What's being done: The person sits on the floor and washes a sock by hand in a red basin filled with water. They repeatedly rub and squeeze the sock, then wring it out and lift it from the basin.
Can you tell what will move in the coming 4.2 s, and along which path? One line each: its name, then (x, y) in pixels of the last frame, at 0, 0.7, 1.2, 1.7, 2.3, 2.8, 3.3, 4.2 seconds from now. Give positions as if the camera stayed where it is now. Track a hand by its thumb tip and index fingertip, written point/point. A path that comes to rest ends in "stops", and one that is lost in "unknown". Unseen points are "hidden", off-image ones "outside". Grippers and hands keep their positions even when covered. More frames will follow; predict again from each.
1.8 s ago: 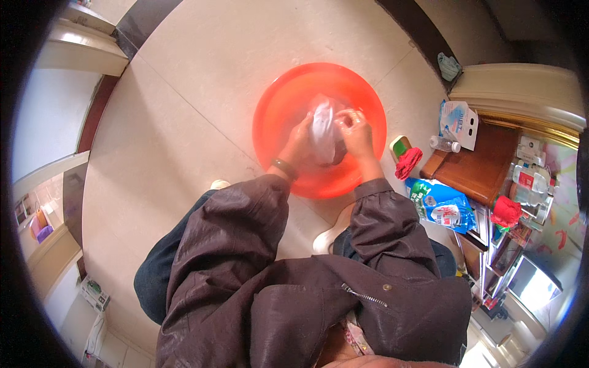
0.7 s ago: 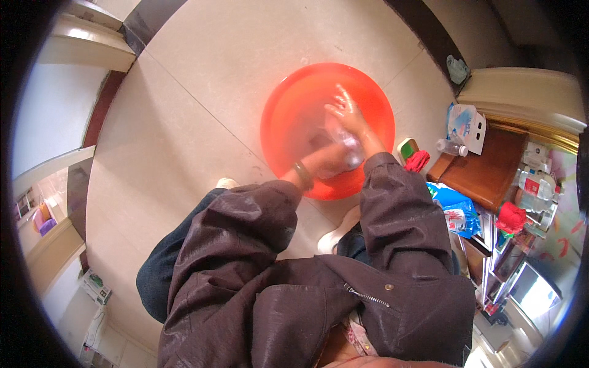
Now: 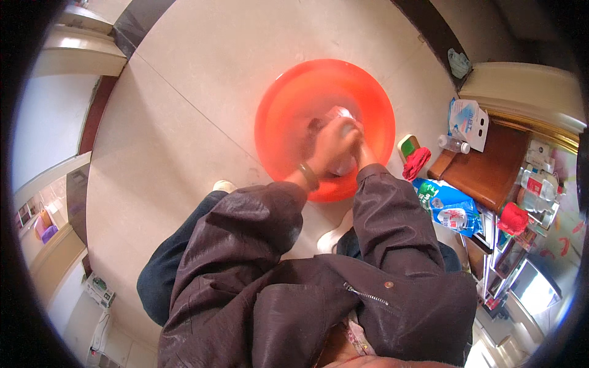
white and dark wet sock: (337, 138) (331, 140) (343, 138) (342, 120) (344, 123) (344, 118) (328, 134) (342, 127)
left hand: (356, 132)/(353, 125) (325, 95)/(317, 90) (363, 149)/(354, 130) (345, 129)/(335, 114) (364, 153)/(354, 139) (351, 133)/(335, 124) (307, 110)/(298, 108) (340, 119)/(333, 117)
right hand: (347, 114)/(337, 112) (349, 125)/(342, 126) (346, 128)/(332, 128) (341, 127)/(328, 124) (357, 121)/(342, 117) (353, 120)/(344, 115) (348, 130)/(361, 131) (362, 111)/(348, 108)

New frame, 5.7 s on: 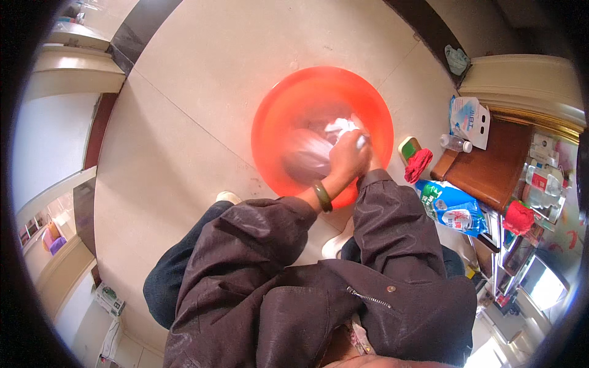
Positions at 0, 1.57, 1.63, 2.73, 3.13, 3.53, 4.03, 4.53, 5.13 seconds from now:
white and dark wet sock: (324, 145) (333, 124) (340, 125) (324, 169) (331, 161) (344, 161) (350, 171) (333, 155) (322, 179)
left hand: (353, 131)/(350, 125) (347, 131)/(340, 129) (340, 128)/(335, 126) (379, 165)/(371, 157) (370, 159)/(364, 150) (306, 126)/(318, 125) (361, 162)/(364, 144) (324, 140)/(334, 123) (376, 164)/(374, 156)
right hand: (346, 119)/(336, 117) (339, 122)/(323, 121) (335, 123)/(319, 122) (366, 140)/(345, 140) (370, 135)/(354, 136) (373, 159)/(361, 149) (370, 175)/(367, 148) (362, 173)/(359, 153) (368, 141)/(353, 143)

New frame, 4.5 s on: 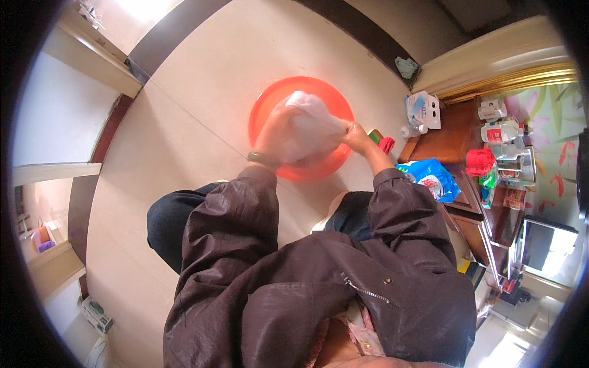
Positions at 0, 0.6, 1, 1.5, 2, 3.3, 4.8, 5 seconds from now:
white and dark wet sock: (308, 128) (302, 151) (295, 148) (302, 146) (291, 143) (339, 141) (337, 133) (328, 133)
left hand: (301, 114)/(306, 104) (338, 127)/(336, 122) (328, 119)/(330, 117) (341, 123)/(337, 119) (335, 117)/(333, 115) (358, 113)/(352, 103) (320, 123)/(323, 115) (313, 106)/(316, 95)
right hand: (331, 141)/(327, 128) (334, 123)/(323, 126) (333, 125)/(320, 127) (331, 121)/(316, 125) (332, 119)/(321, 121) (350, 90)/(337, 95) (374, 93)/(363, 100) (346, 125)/(343, 121)

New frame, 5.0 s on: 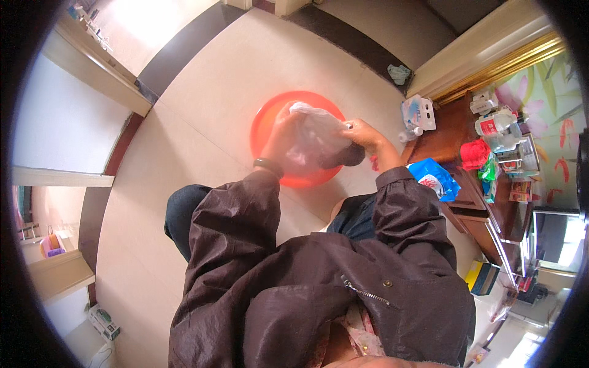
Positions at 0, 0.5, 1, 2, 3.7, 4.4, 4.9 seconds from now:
white and dark wet sock: (319, 139) (320, 139) (324, 135) (311, 142) (315, 147) (315, 154) (304, 157)
left hand: (303, 115)/(306, 105) (311, 100)/(314, 87) (314, 95)/(317, 78) (315, 102)/(320, 75) (310, 131)/(305, 127) (309, 146)/(307, 149) (294, 126)/(296, 130)
right hand: (335, 130)/(333, 128) (338, 120)/(332, 118) (348, 106)/(344, 108) (321, 137)/(312, 136) (326, 114)/(324, 115) (320, 126)/(320, 129) (312, 131)/(313, 131)

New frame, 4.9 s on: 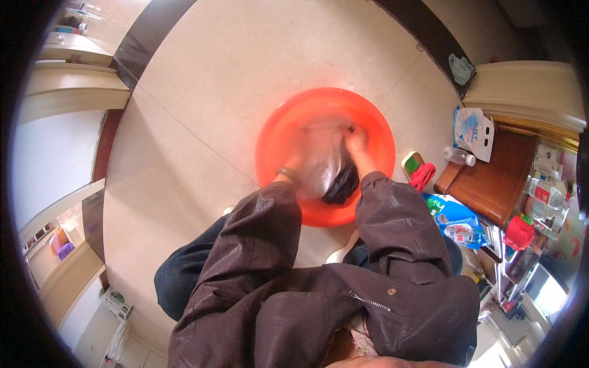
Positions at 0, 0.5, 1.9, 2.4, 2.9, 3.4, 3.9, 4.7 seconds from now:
white and dark wet sock: (329, 166) (331, 167) (337, 164) (322, 163) (333, 166) (335, 154) (331, 153) (340, 155)
left hand: (320, 132)/(322, 134) (344, 126)/(343, 127) (337, 146)/(334, 143) (346, 137)/(346, 129) (343, 139)/(342, 134) (328, 136)/(329, 132) (309, 131)/(319, 133) (352, 136)/(347, 128)
right hand: (341, 126)/(343, 123) (344, 122)/(332, 125) (353, 128)/(348, 130) (342, 129)/(332, 133) (338, 135)/(329, 138) (370, 112)/(361, 119) (351, 138)/(349, 137) (344, 129)/(338, 126)

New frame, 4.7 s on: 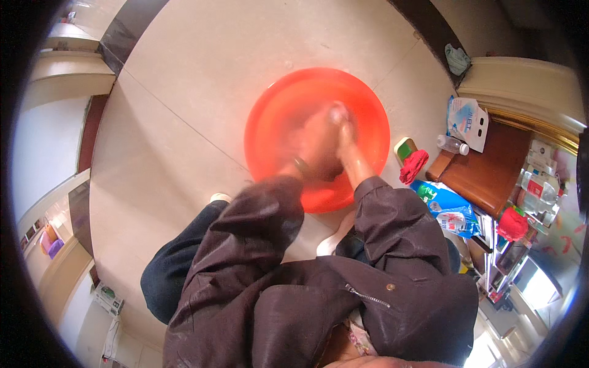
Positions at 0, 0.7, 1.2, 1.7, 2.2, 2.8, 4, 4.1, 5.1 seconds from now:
white and dark wet sock: (332, 138) (326, 137) (322, 145) (322, 142) (313, 143) (330, 147) (321, 137) (322, 139) (317, 145)
left hand: (346, 118)/(340, 111) (342, 118)/(338, 111) (320, 114)/(318, 98) (344, 119)/(340, 116) (354, 130)/(353, 127) (348, 126)/(346, 114) (321, 110)/(315, 98) (322, 116)/(318, 98) (356, 128)/(351, 122)
right hand: (338, 112)/(331, 109) (339, 114)/(324, 116) (340, 108)/(341, 106) (332, 109)/(321, 110) (340, 115)/(325, 116) (346, 111)/(337, 112) (338, 108)/(343, 103) (335, 111)/(348, 99) (339, 110)/(323, 112)

